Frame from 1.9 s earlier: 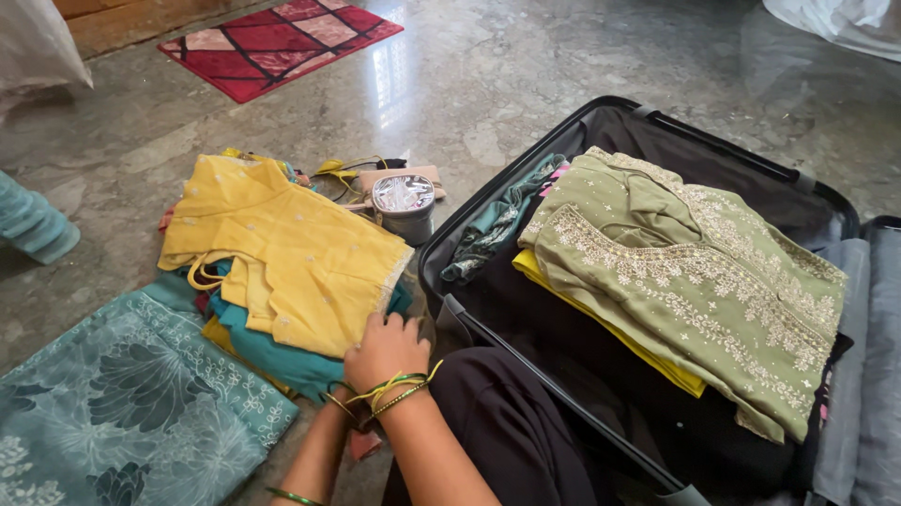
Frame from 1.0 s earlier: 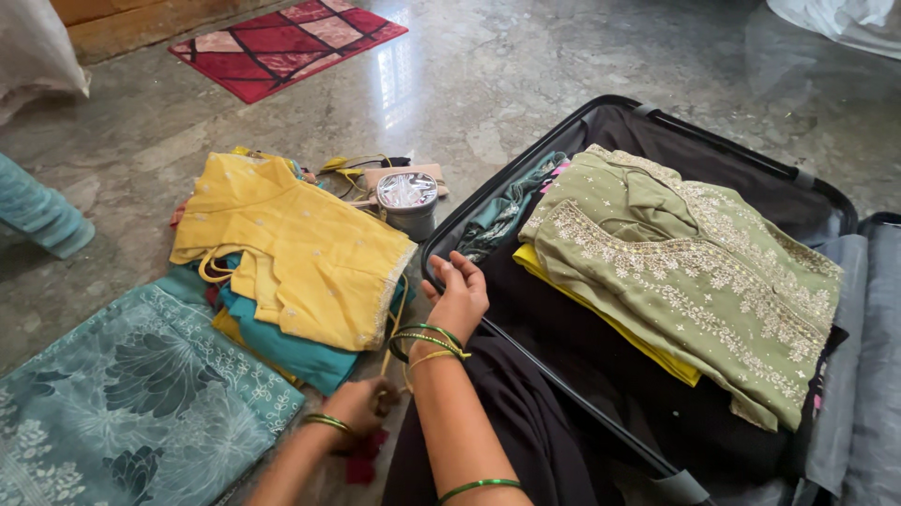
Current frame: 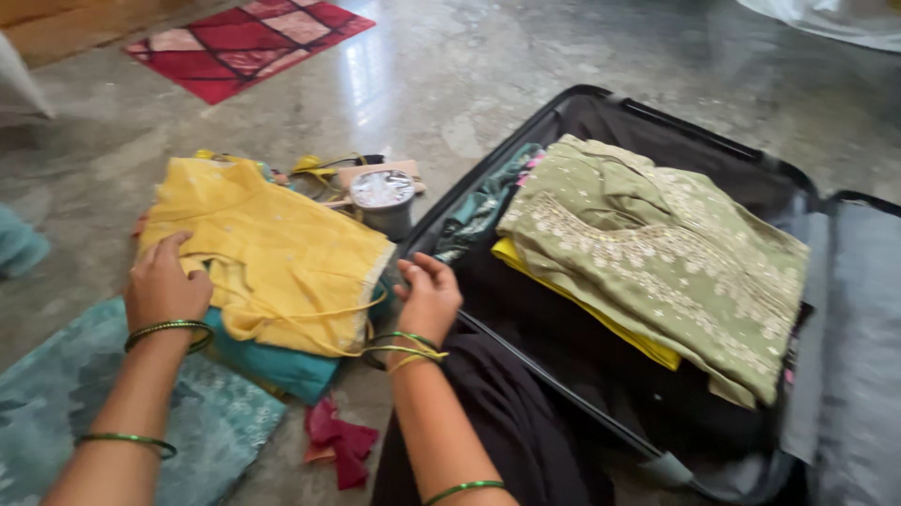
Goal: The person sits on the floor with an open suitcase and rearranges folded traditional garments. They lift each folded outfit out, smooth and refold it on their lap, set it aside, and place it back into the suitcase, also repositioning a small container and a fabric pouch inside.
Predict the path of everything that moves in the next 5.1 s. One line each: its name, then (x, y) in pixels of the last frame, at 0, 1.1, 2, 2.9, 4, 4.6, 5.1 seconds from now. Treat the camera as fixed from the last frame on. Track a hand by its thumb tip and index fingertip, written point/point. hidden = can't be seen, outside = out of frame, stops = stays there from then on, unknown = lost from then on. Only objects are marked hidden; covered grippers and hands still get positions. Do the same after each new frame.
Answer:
green embroidered kurta: (655, 256) (614, 239) (612, 242) (604, 238) (638, 265) (623, 276) (620, 287)
left hand: (198, 267)/(189, 232) (566, 292)/(574, 251) (475, 219)/(456, 213) (472, 210)/(448, 206) (498, 252)/(487, 211) (560, 181)/(552, 158) (581, 148)/(570, 148)
right hand: (414, 264)/(416, 255) (704, 342)/(730, 330) (749, 359)/(725, 345) (755, 368)/(725, 347) (774, 393)/(766, 388) (751, 311)/(776, 283) (785, 333)/(791, 311)

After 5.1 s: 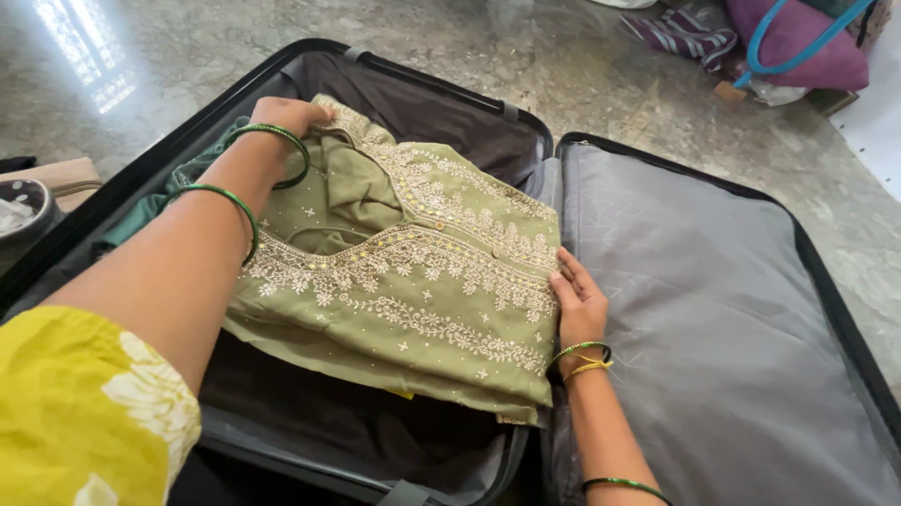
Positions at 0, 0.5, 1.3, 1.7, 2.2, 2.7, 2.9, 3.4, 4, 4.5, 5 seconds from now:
green embroidered kurta: (401, 267) (382, 257) (382, 249) (399, 241) (397, 239) (394, 234) (397, 233) (410, 237) (423, 243) (329, 230) outside
left hand: (332, 115)/(322, 117) (279, 144)/(277, 126) (215, 223)/(212, 212) (244, 252)/(214, 273) (201, 235)/(185, 225) (245, 239)/(210, 261) (255, 244)/(230, 241) (261, 215)/(271, 224) (224, 203)/(229, 138) outside/(3, 143) outside
right hand: (553, 275)/(557, 251) (544, 274)/(545, 252) (504, 293)/(514, 254) (506, 294)/(531, 249) (506, 306)/(526, 264) (521, 296)/(534, 259) (514, 293)/(533, 255) (522, 279)/(549, 242) (550, 273)/(545, 224) (426, 205)/(405, 109) outside

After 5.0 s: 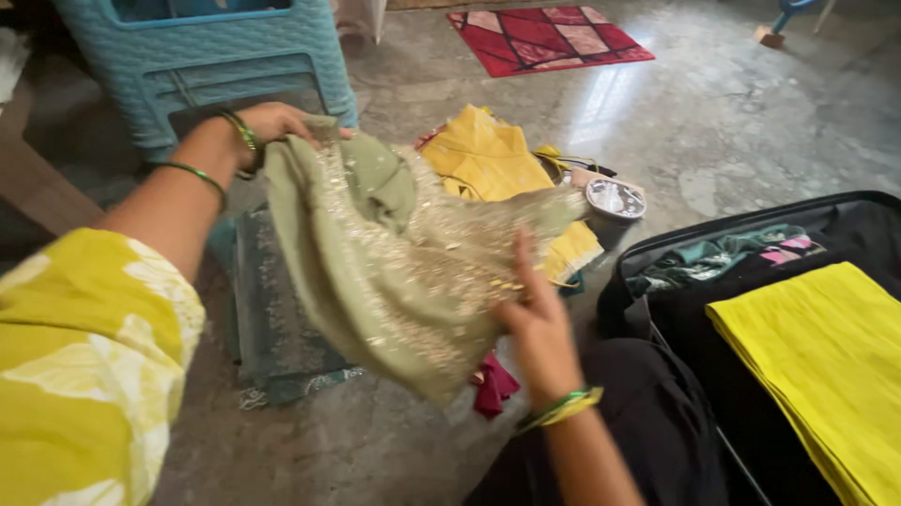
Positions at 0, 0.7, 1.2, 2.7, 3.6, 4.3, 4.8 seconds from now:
green embroidered kurta: (415, 260) (328, 281) (328, 281) (328, 281) hidden hidden hidden
bright yellow folded garment: (824, 372) (824, 372) (824, 372) outside outside outside outside
left hand: (331, 147)/(362, 137) (270, 201)/(239, 177) (376, 266)/(336, 238) (795, 346)/(794, 294) (752, 403)/(769, 375) (754, 379)/(747, 380) (768, 331)/(767, 345)
right hand: (498, 308)/(519, 227) (426, 422)/(430, 382) (426, 411)/(430, 368) (854, 465)/(839, 442) outside/(841, 486) outside/(859, 489) outside/(864, 492)

